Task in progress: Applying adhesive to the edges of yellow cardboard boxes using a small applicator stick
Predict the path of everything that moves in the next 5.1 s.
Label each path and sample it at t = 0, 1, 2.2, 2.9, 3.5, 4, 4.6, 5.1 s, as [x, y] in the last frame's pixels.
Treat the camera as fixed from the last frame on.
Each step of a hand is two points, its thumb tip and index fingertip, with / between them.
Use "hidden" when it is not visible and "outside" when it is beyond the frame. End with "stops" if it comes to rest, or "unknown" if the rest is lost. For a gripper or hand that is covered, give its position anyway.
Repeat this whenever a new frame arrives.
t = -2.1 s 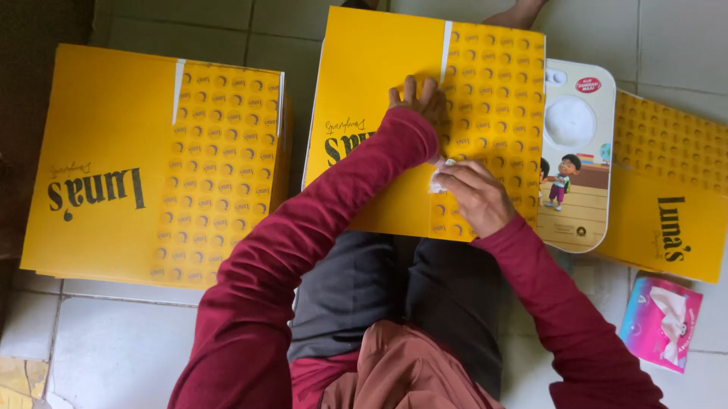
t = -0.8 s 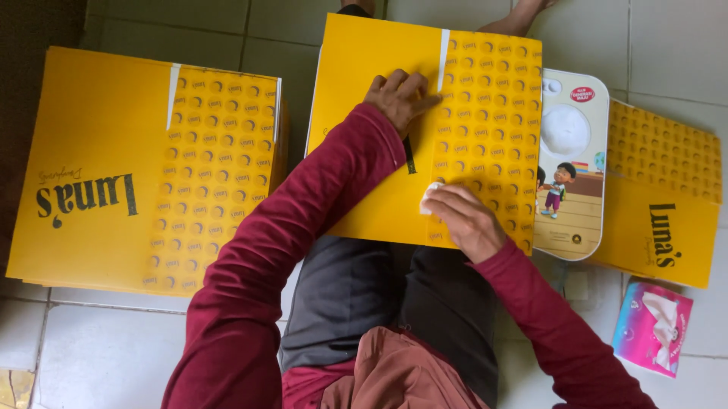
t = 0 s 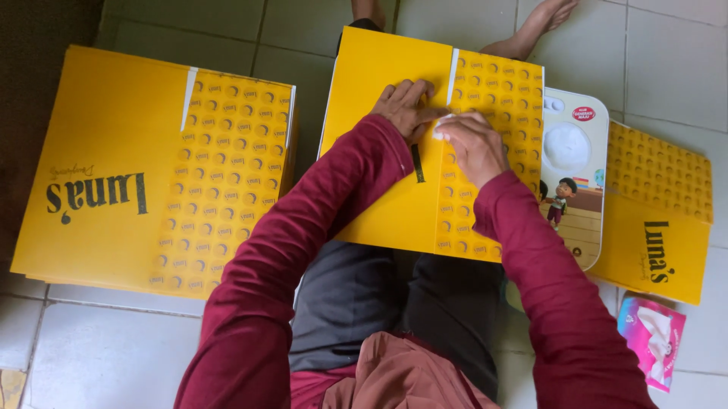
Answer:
flat yellow Luna's cardboard box: [432, 148] [435, 142] [433, 141] [433, 141] [424, 129] stops
crumpled white tissue wad: [442, 128] [442, 144] [443, 172] [447, 148] [459, 220] [443, 166] [438, 102] [451, 196]
left hand: [421, 118]/[442, 112] [427, 119]/[447, 105] [430, 117]/[448, 105] [429, 119]/[448, 105] [424, 110]/[431, 90] stops
right hand: [448, 133]/[437, 132] [445, 155]/[437, 150] [448, 184]/[436, 177] [452, 158]/[439, 154] [454, 231]/[450, 226] [444, 171]/[435, 170] [448, 113]/[432, 106] [450, 233]/[447, 200]

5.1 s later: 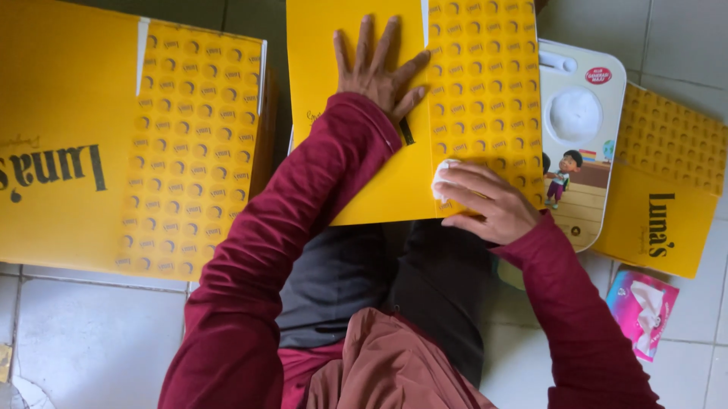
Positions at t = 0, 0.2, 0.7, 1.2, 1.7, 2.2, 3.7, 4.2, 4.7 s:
crumpled white tissue wad: [442, 182] [445, 192] [447, 194] [450, 196] [436, 163] [442, 184] [439, 216] [440, 171] [435, 119]
left hand: [428, 90]/[428, 51] [427, 89]/[426, 53] [436, 105]/[426, 51] [433, 137]/[428, 53] [437, 136]/[429, 55] [435, 138]/[431, 54] [429, 140]/[428, 56] [435, 137]/[431, 55] [411, 78]/[424, 54]
right hand: [440, 222]/[438, 188] [444, 216]/[440, 206] [447, 212]/[442, 207] [462, 215]/[442, 204] [436, 172]/[430, 171] [441, 197]/[436, 192] [438, 226]/[428, 221] [447, 179]/[431, 173] [445, 125]/[427, 123]

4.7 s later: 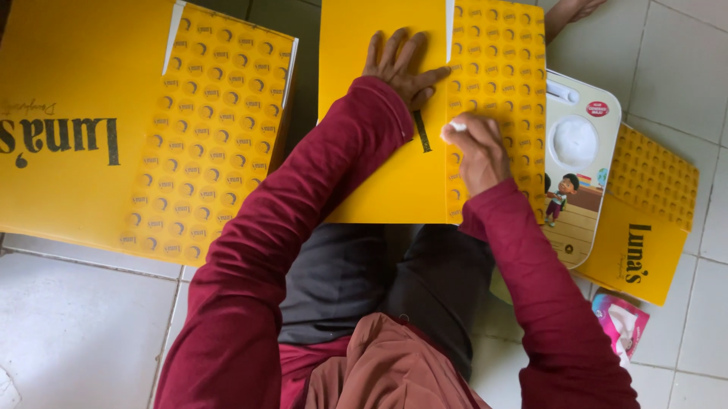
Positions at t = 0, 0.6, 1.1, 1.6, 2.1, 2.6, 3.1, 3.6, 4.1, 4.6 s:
crumpled white tissue wad: [453, 130] [453, 79] [456, 90] [457, 216] [458, 185] [458, 133] [456, 68] [456, 207] [450, 185] [451, 110]
left hand: [434, 89]/[447, 68] [435, 88]/[447, 65] [434, 90]/[437, 43] [436, 92]/[450, 66] [434, 90]/[449, 64] stops
right hand: [462, 136]/[446, 132] [461, 86]/[448, 83] [460, 106]/[443, 97] [452, 224]/[448, 218] [456, 189]/[453, 182] [462, 135]/[454, 134] [458, 77]/[449, 72] [462, 217]/[448, 210] [449, 191]/[446, 185] [454, 114]/[446, 111]

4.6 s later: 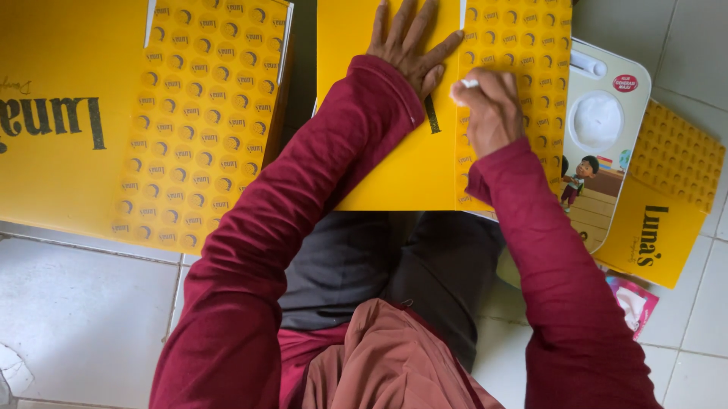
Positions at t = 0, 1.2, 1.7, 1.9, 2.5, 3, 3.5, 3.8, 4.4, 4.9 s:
flat yellow Luna's cardboard box: [441, 84] [445, 79] [442, 81] [442, 80] [457, 83] stops
crumpled white tissue wad: [463, 89] [462, 174] [475, 41] [574, 71] [599, 115] [591, 122] stops
left hand: [446, 67]/[460, 31] [447, 68]/[461, 27] [443, 69]/[455, 24] [426, 75]/[444, 32] [443, 204]/[449, 176] [444, 203]/[449, 178] [444, 203]/[448, 176] [444, 203]/[447, 178] [449, 208]/[450, 177] [448, 209]/[451, 180]
right hand: [466, 93]/[458, 90] [461, 178]/[456, 173] [475, 45]/[462, 39] [581, 74]/[584, 56] [597, 136]/[625, 118] [598, 140]/[627, 121] [620, 141]/[618, 130] [541, 166]/[541, 165] [474, 201]/[465, 198] [477, 203]/[468, 198]

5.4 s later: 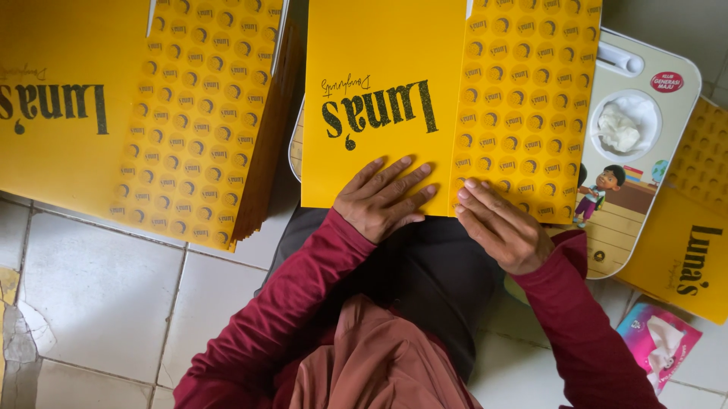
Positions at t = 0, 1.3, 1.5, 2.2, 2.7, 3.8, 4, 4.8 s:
left hand: [429, 221]/[436, 188] [464, 202]/[464, 205] [466, 201]/[463, 208] [467, 203]/[466, 213] [463, 201]/[461, 209] [460, 207]/[459, 211] [455, 214]/[455, 215] [454, 211]/[452, 219]
right hand: [464, 218]/[456, 210] [466, 215]/[467, 212] [451, 191]/[467, 192] [462, 140]/[471, 148] [453, 170]/[470, 177] [448, 169]/[465, 176] [452, 177]/[466, 184] [449, 168]/[464, 175]

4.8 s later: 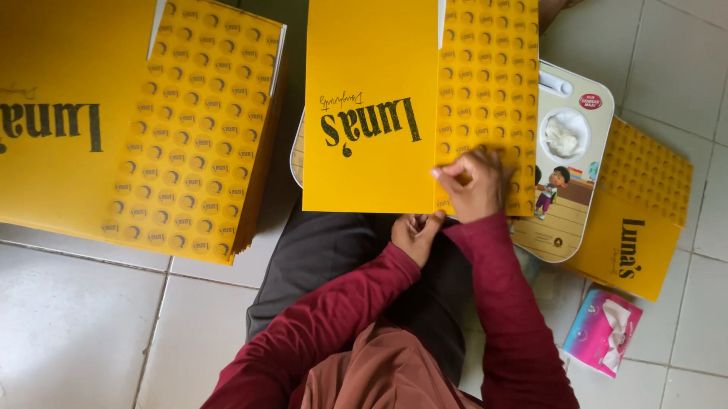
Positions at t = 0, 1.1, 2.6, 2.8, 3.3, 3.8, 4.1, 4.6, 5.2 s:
flat yellow Luna's cardboard box: [421, 97] [424, 102] [431, 92] [421, 89] [351, 189] [112, 103] [155, 119] [135, 139] [135, 139]
left hand: [441, 213]/[439, 222] [439, 218]/[439, 228] [426, 225]/[421, 203] [354, 202]/[357, 197] [218, 289]/[248, 280] outside outside outside [556, 281]/[564, 269]
right hand: [437, 173]/[451, 177] [441, 107]/[449, 113] [579, 104]/[600, 105] [549, 193]/[545, 185] [460, 265]/[458, 237] [226, 185]/[257, 130] [238, 196]/[271, 150] [263, 232]/[286, 178] [586, 279]/[606, 273]

